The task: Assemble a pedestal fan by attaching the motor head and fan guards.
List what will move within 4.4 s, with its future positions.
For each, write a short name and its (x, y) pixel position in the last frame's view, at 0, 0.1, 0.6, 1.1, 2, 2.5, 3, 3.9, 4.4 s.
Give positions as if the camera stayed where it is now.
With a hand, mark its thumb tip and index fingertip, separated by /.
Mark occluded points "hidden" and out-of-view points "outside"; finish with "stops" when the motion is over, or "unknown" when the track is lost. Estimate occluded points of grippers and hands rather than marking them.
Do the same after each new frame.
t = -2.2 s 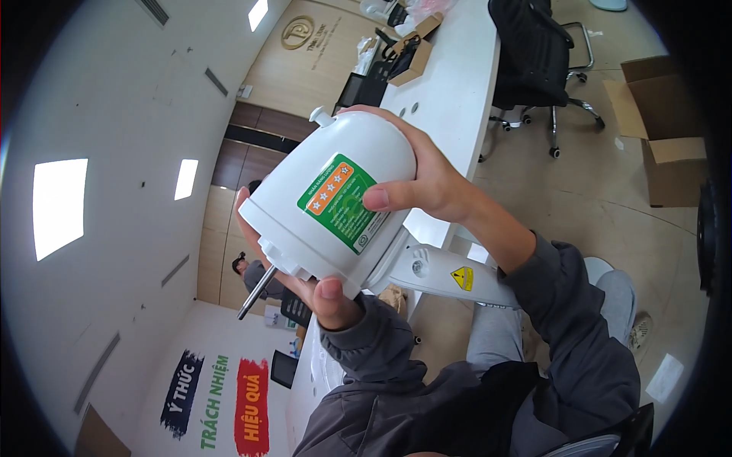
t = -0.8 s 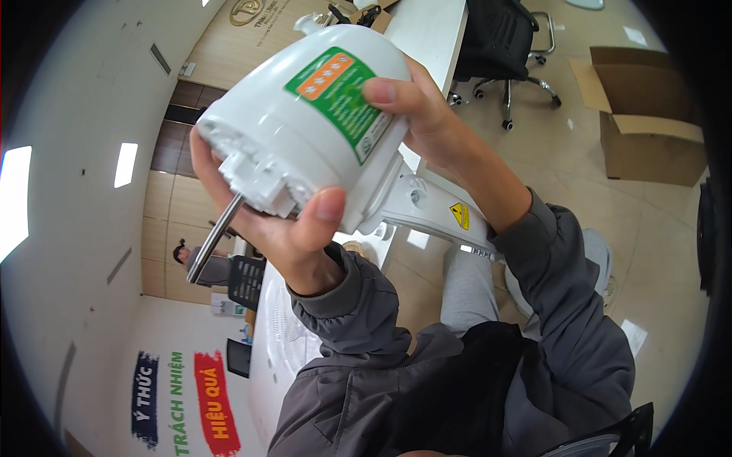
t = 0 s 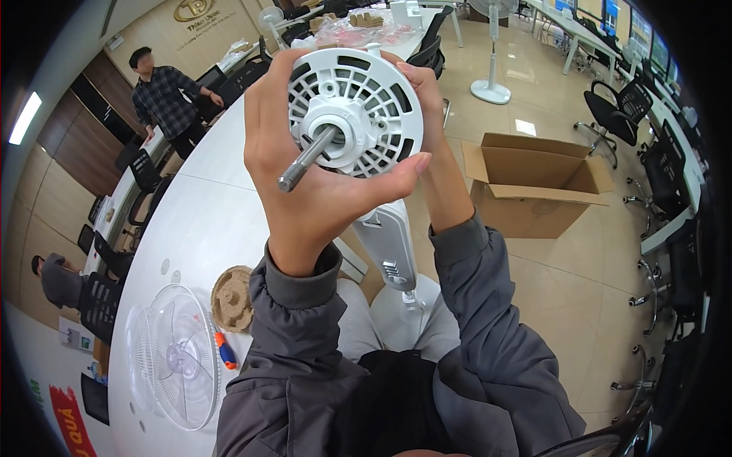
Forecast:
white pedestal fan body: (375, 219) (376, 221) (378, 224) (380, 203) (381, 208) (383, 214) (374, 218) (374, 215) (395, 201)
round white vented motor cover: (348, 117) (350, 116) (349, 118) (352, 97) (352, 100) (357, 104) (366, 103) (353, 114) (391, 100)
white plastic lock nut: (333, 134) (334, 132) (335, 136) (335, 113) (336, 115) (343, 118) (360, 113) (368, 112) (403, 99)
left hand: (408, 155)/(309, 53) (411, 157)/(312, 53) (411, 160)/(313, 57) (406, 135)/(321, 42) (417, 140)/(317, 42) (415, 140)/(326, 44) (415, 151)/(300, 27) (340, 160)/(381, 85) (386, 163)/(362, 76)
right hand: (404, 64)/(356, 53) (406, 65)/(357, 54) (412, 66)/(363, 55) (407, 54)/(368, 52) (406, 59)/(367, 53) (411, 62)/(370, 56) (434, 124)/(435, 54) (403, 135)/(347, 80) (404, 119)/(385, 49)

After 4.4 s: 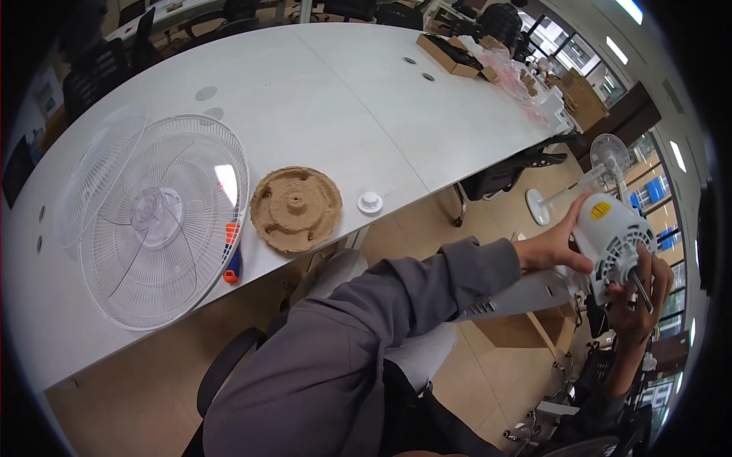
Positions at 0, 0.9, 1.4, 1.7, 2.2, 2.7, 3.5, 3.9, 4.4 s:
white pedestal fan body: (555, 286) (563, 294) (553, 310) (536, 301) (514, 278) (524, 271) (469, 358) (340, 429) (254, 448)
round white vented motor cover: (623, 260) (630, 286) (638, 312) (624, 291) (588, 230) (577, 203) outside hidden hidden
white plastic lock nut: (628, 270) hidden hidden (632, 301) (594, 232) (574, 197) hidden hidden hidden
left hand: (586, 273)/(586, 188) (531, 329)/(562, 268) (500, 324)/(515, 305) (500, 323)/(510, 306) (491, 313)/(496, 300) (532, 294)/(532, 257) (478, 364)/(499, 300) outside/(315, 436) outside
right hand: (621, 276)/(645, 247) (604, 351)/(640, 340) (430, 350)/(443, 356) (430, 347)/(436, 355) (429, 351)/(436, 358) (420, 365)/(440, 357) (417, 363)/(426, 357) (429, 359)/(432, 356) (422, 354)/(424, 352)

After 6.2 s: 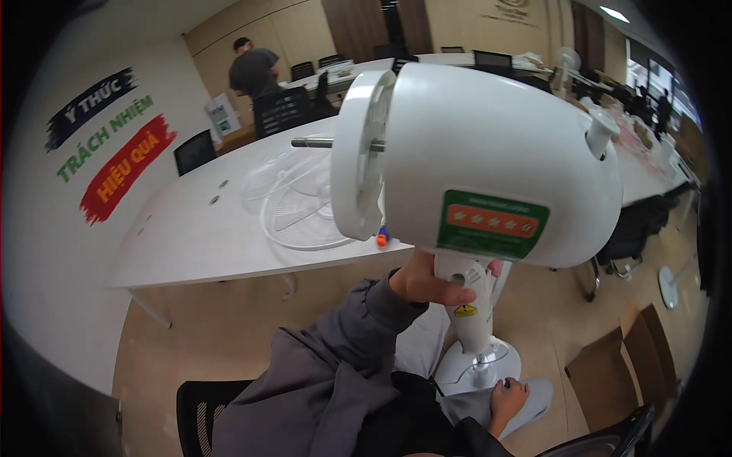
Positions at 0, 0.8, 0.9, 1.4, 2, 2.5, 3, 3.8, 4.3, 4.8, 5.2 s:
white pedestal fan body: (471, 257) (628, 293) (622, 282) (612, 260) (606, 246) (608, 246) (606, 250) (595, 261) (595, 256) (592, 258) (574, 285)
round white vented motor cover: (358, 154) (668, 227) (657, 213) (649, 206) (647, 182) (648, 181) (651, 191) (647, 187) (646, 184) (647, 185) (638, 163)
white plastic lock nut: hidden (664, 216) (652, 201) (648, 201) (649, 182) (653, 180) (654, 193) (644, 192) (643, 186) (644, 188) (630, 168)
left hand: (465, 299)/(493, 247) (634, 309)/(642, 270) (629, 296)/(634, 258) (624, 276)/(627, 241) (627, 274)/(628, 231) (631, 281)/(627, 232) (628, 286)/(624, 241) (613, 290)/(617, 250) (612, 293)/(617, 252) (611, 291)/(617, 259) (612, 285)/(616, 247)
right hand: (503, 384)/(509, 381) (501, 409)/(506, 408) (500, 410)/(506, 409) (541, 368)/(584, 354) (612, 222)/(675, 164) (622, 225)/(668, 159) (618, 231)/(674, 173) (613, 228)/(686, 182) (615, 225)/(683, 181) (614, 224)/(687, 182) (602, 209)/(682, 157)

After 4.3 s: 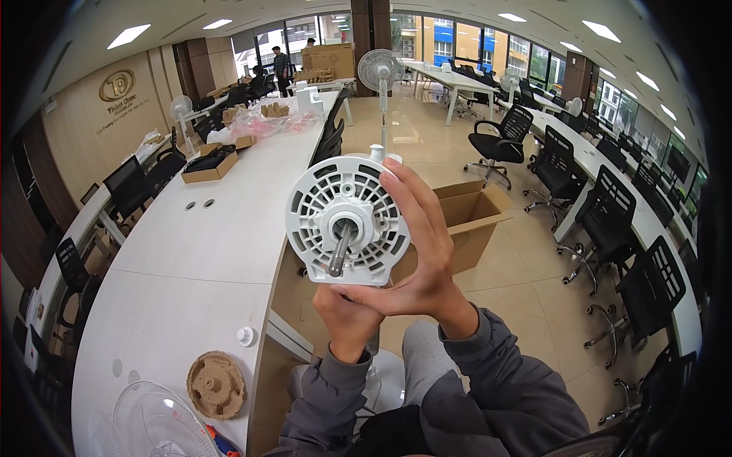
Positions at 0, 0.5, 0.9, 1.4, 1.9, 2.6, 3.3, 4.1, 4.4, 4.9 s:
white pedestal fan body: (350, 295) (350, 297) (367, 333) (349, 277) (348, 273) (353, 278) stops
round white vented motor cover: (347, 222) (348, 221) (335, 237) (254, 427) (303, 398) (407, 320) (393, 325) (383, 334) (388, 335) (393, 343)
white plastic lock nut: (345, 227) (347, 227) (332, 254) hidden hidden (412, 326) (403, 328) (387, 336) (392, 335) (405, 338)
left hand: (386, 281)/(357, 260) (384, 281)/(361, 261) (381, 281)/(353, 261) (376, 274)/(342, 255) (373, 273)/(339, 252) (346, 316)/(306, 283) (389, 356)/(377, 339) (364, 360)/(362, 343) (371, 362)/(371, 346) (402, 360)/(402, 354)
right hand: (349, 278)/(388, 179) (347, 278)/(393, 174) (336, 300)/(390, 185) (296, 426)/(271, 426) (332, 414)/(313, 384) (396, 362)/(441, 287) (392, 365)/(419, 291) (472, 381)/(431, 300) (480, 371)/(426, 298) (403, 357)/(408, 322)

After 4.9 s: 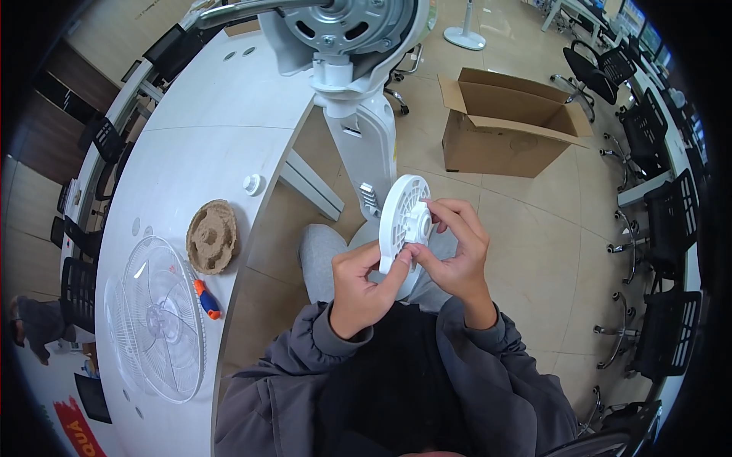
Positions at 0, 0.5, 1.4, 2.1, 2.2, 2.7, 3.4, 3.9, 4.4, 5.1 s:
round white vented motor cover: (401, 226) (395, 232) (415, 234) (411, 246) stops
white plastic lock nut: (420, 224) (412, 233) (427, 237) (425, 245) stops
left hand: (404, 252)/(409, 244) (395, 264)/(395, 256) (413, 255)/(413, 258) (403, 249)/(410, 261) (403, 250)/(408, 259) (403, 251)/(407, 259) (401, 253)/(405, 258) (397, 252)/(404, 256) stops
right hand: (409, 247)/(429, 204) (398, 256)/(420, 211) (420, 259)/(434, 221) (427, 275)/(429, 231) (421, 272)/(426, 233) (426, 267)/(423, 229) (410, 271)/(431, 221) (414, 268)/(428, 231) (413, 273)/(426, 229) (417, 265)/(437, 223)

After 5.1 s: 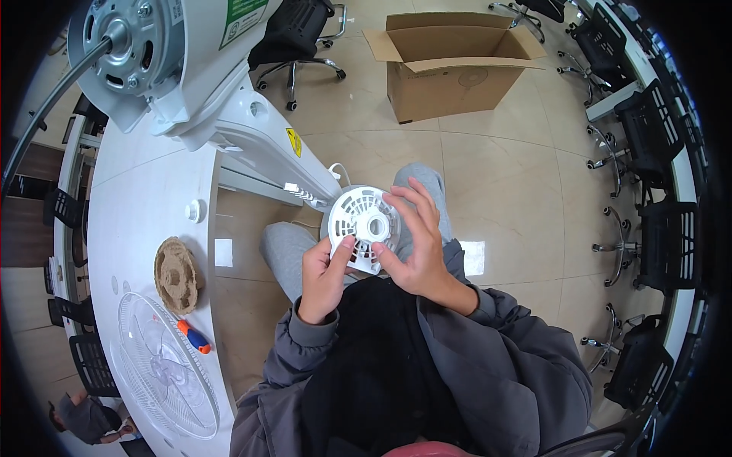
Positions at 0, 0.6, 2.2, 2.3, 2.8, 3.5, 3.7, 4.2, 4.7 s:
round white vented motor cover: (363, 228) (362, 229) (362, 230) (362, 230) (363, 229) (362, 243) (349, 246) (232, 288) (226, 320)
white plastic lock nut: (374, 226) (374, 229) (373, 228) (374, 228) (373, 229) (374, 240) (393, 220) (303, 271) (200, 179)
left hand: (348, 239)/(359, 239) (349, 239)/(360, 238) (348, 240)/(360, 241) (348, 240)/(360, 240) (347, 240)/(360, 239) (343, 240)/(357, 243) (324, 248)/(338, 245) (235, 308)/(228, 292) (231, 336)/(220, 322)
right hand: (376, 250)/(385, 199) (368, 263)/(371, 211) (375, 258)/(383, 198) (374, 261)/(380, 201) (366, 261)/(377, 204) (369, 258)/(370, 217) (380, 241)/(389, 197) (311, 281)/(284, 257) (198, 195)/(185, 165)

